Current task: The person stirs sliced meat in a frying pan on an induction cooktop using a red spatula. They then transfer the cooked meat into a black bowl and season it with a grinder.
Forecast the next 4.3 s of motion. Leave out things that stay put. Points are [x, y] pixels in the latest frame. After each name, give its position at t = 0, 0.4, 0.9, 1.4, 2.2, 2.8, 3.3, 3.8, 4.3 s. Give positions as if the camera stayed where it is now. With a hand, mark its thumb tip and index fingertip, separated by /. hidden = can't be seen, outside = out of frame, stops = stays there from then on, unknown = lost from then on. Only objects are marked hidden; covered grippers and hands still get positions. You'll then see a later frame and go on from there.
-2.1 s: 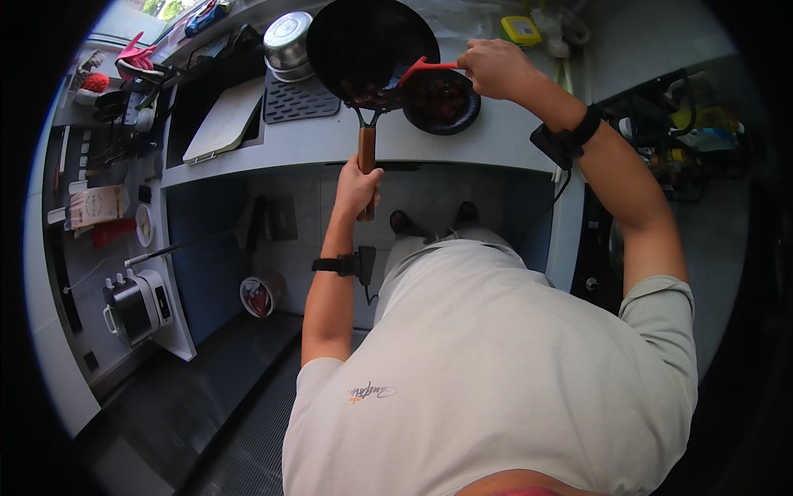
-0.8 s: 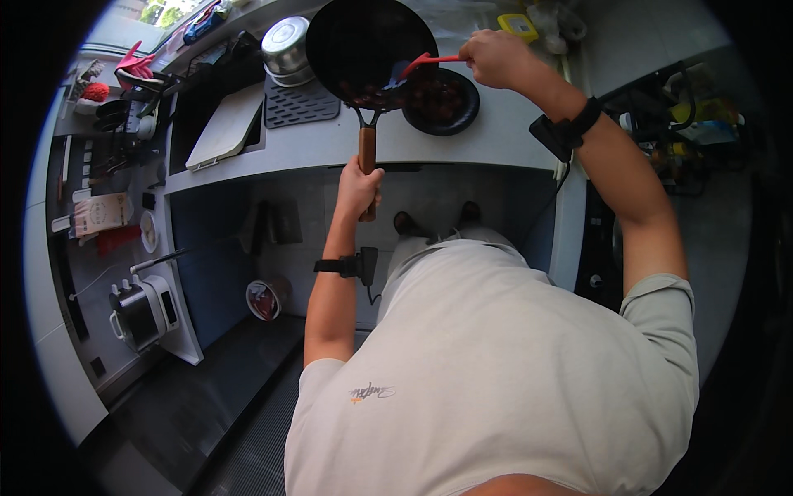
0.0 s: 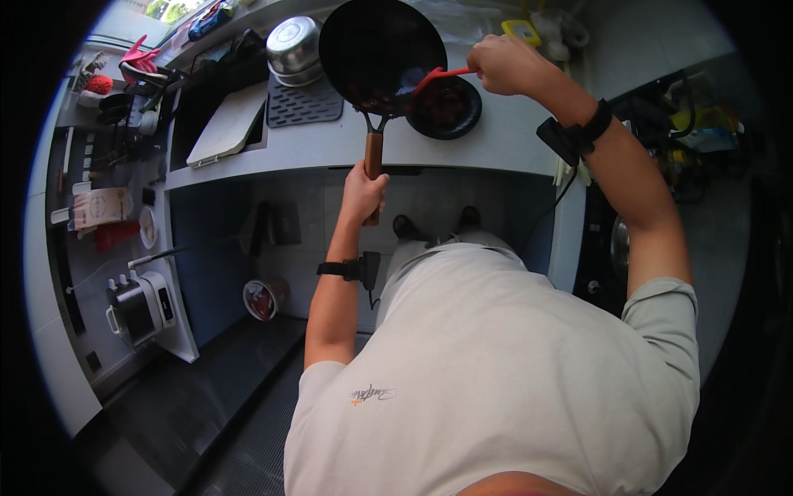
red spatula: [446, 73] [459, 77] [463, 70] [387, 70] [405, 75] [430, 67] [449, 74] [476, 87] [433, 78]
sliced meat: [434, 102] [439, 104] [441, 106] [441, 106] [441, 107] [437, 101] [441, 102] [447, 110] [447, 110]
right hand: [489, 70]/[479, 69] [509, 85]/[501, 81] [526, 88]/[518, 80] [442, 74]/[432, 68] [457, 73]/[449, 69] [477, 72]/[465, 66] [501, 84]/[491, 78] [532, 105]/[524, 97] [494, 92]/[483, 84]

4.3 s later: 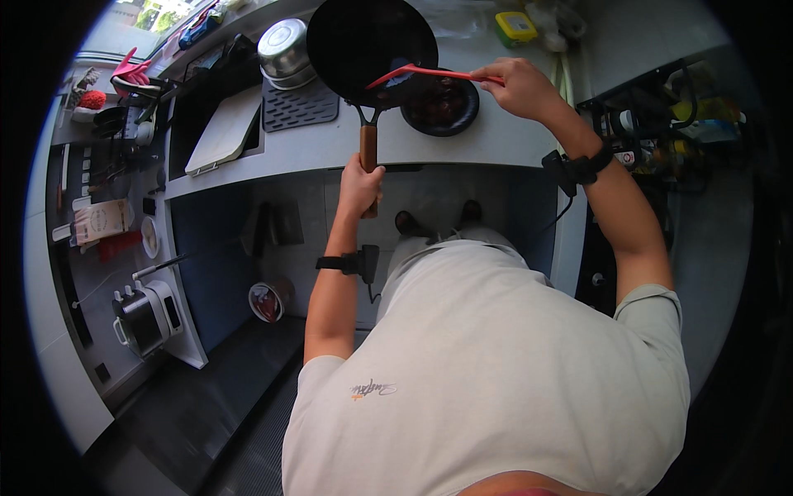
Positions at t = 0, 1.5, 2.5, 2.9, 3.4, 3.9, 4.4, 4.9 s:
black wok with wooden handle: [372, 52] [350, 55] [510, 109] [619, 275] [634, 342] [631, 350] [629, 348] [639, 352]
red spatula: [424, 71] [479, 101] [613, 274] [611, 387] [621, 386] [619, 367] stops
left hand: [382, 166]/[374, 165] [366, 194]/[359, 187] [366, 200]/[370, 190] [494, 287]/[499, 280] [577, 352]/[575, 348] [577, 358]/[577, 354] [579, 360]/[573, 350] [500, 266]/[497, 257]
right hand: [487, 82]/[476, 74] [524, 133]/[517, 128] [566, 307]/[580, 301] [556, 405]/[572, 402] [598, 403]/[605, 395] [602, 379]/[605, 373] [593, 380]/[595, 379] [576, 383]/[582, 374]

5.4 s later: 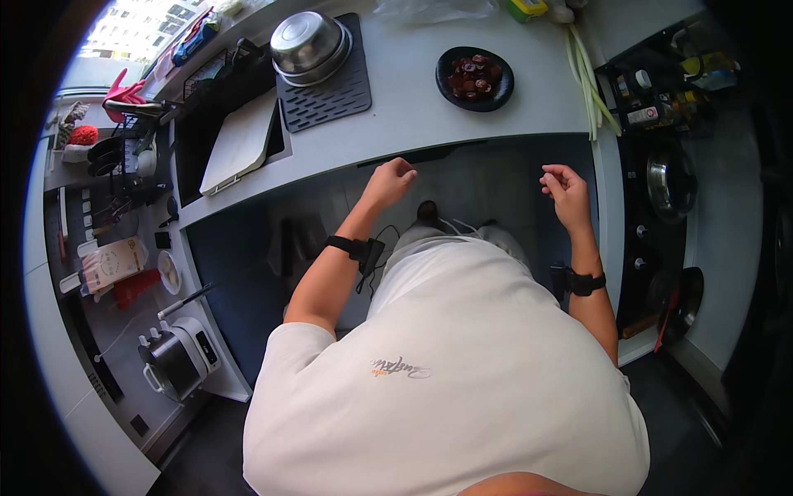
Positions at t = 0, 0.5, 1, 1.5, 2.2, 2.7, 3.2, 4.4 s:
left hand: [415, 174]/[410, 174] [388, 136]/[385, 140] [426, 98]/[426, 98] [428, 91]/[428, 92] [419, 99]/[420, 99] [394, 109]/[397, 107] [400, 94]/[402, 92] [487, 70]/[482, 66]
right hand: [546, 175]/[543, 169] [521, 104]/[518, 102] [503, 95]/[500, 98] [503, 93]/[500, 96] [496, 100]/[494, 104] [522, 119]/[520, 122] [678, 130]/[679, 128] unknown

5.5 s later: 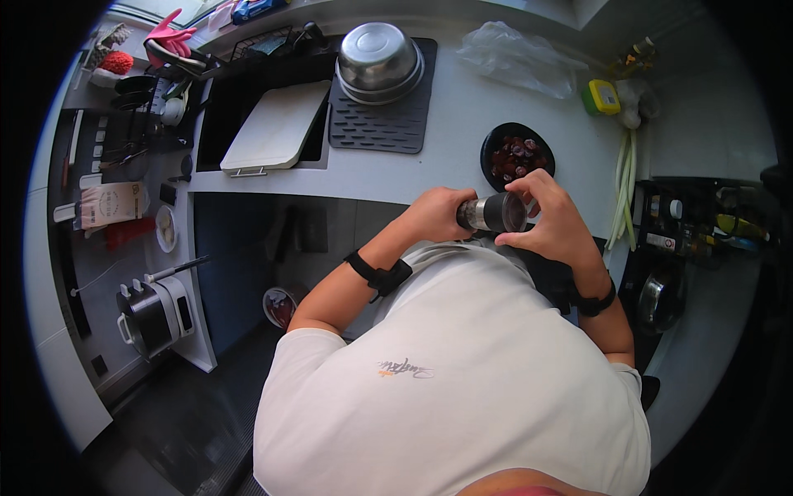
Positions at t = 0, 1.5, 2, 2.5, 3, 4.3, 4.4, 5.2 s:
pepper grinder: [486, 213] [468, 179] [467, 221] [502, 236] [536, 224] [627, 226] [647, 235] [673, 212]
clear round grinder cap: [514, 212] [501, 182] [522, 195] [542, 208] [560, 221] [646, 231] [668, 246] [690, 196]
left hand: [471, 234]/[475, 210] [444, 197]/[455, 177] [463, 244]/[488, 225] [497, 262]/[508, 244] [527, 250]/[535, 221] [503, 175]/[514, 156] [500, 167]/[508, 153] [684, 249]/[688, 205]
right hand: [502, 241]/[510, 191] [493, 203]/[501, 161] [472, 226]/[503, 219] [514, 224]/[533, 234] [549, 249]/[553, 199] [599, 225]/[615, 214] [623, 229]/[638, 222] [641, 238]/[651, 214]

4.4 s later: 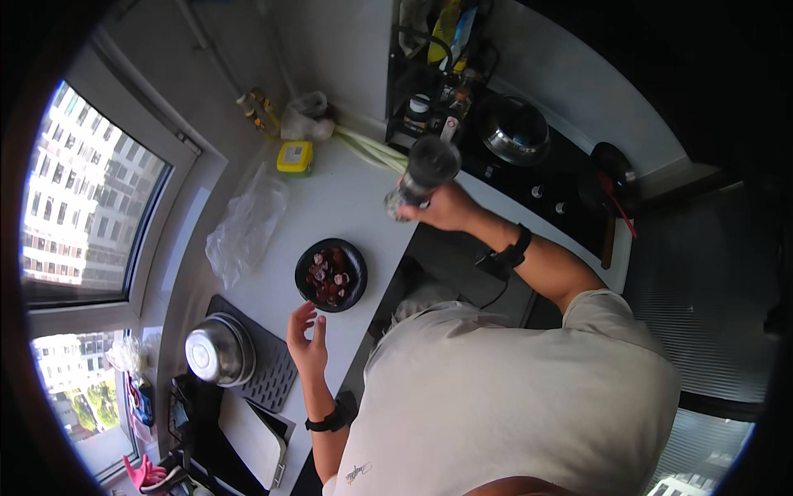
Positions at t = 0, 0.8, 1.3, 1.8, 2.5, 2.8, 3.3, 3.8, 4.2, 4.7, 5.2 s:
pepper grinder: [419, 181] [381, 175] [370, 280] [349, 377] [357, 398] [340, 374] [319, 369] [340, 307] [342, 278] [298, 254] [337, 257]
clear round grinder cap: [435, 157] [364, 153] [378, 263] [369, 358] [360, 387] [329, 287] [375, 202] [367, 208] stops
left hand: [321, 317]/[311, 304] [425, 168]/[379, 147] [400, 278]/[359, 257] [376, 367]/[353, 345] [381, 397]/[357, 379] [360, 374]/[328, 357] [325, 355]/[317, 356] [312, 293]/[321, 291] [313, 289]/[341, 277] [321, 253]/[309, 258] [349, 259]/[329, 255]
right hand: [404, 213]/[403, 189] [401, 224]/[379, 204] [397, 269]/[349, 255] [395, 367]/[349, 343] [384, 385]/[369, 378] [345, 294]/[342, 282] [381, 203]/[378, 202] [371, 268]/[350, 259] [355, 282]/[330, 274] [287, 271]/[276, 251] [353, 251]/[314, 244]

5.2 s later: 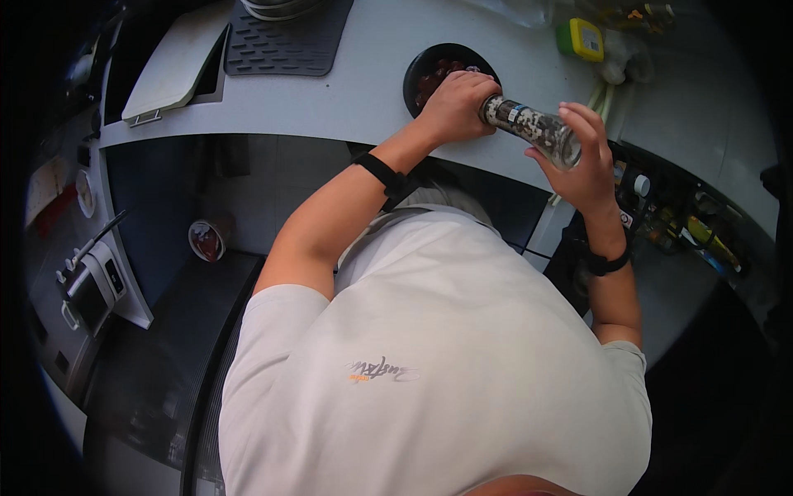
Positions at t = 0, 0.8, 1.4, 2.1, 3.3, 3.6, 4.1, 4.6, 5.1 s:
pepper grinder: [511, 117] [500, 87] [526, 110] [497, 125] [533, 114] [538, 121] [539, 135] [529, 130] [531, 112]
left hand: [493, 120]/[498, 95] [487, 92]/[485, 78] [505, 104]/[508, 92] [483, 120]/[485, 100] [513, 102]/[517, 95] [517, 101]/[520, 96] [506, 163]/[520, 145] [528, 141]/[516, 148] [503, 113]/[518, 82]
right hand: [533, 146]/[560, 108] [517, 95]/[537, 68] [557, 116]/[569, 119] [532, 158]/[518, 136] [566, 117]/[566, 128] [577, 123]/[567, 139] [574, 155]/[565, 157] [550, 155]/[554, 147] [550, 136]/[567, 118]

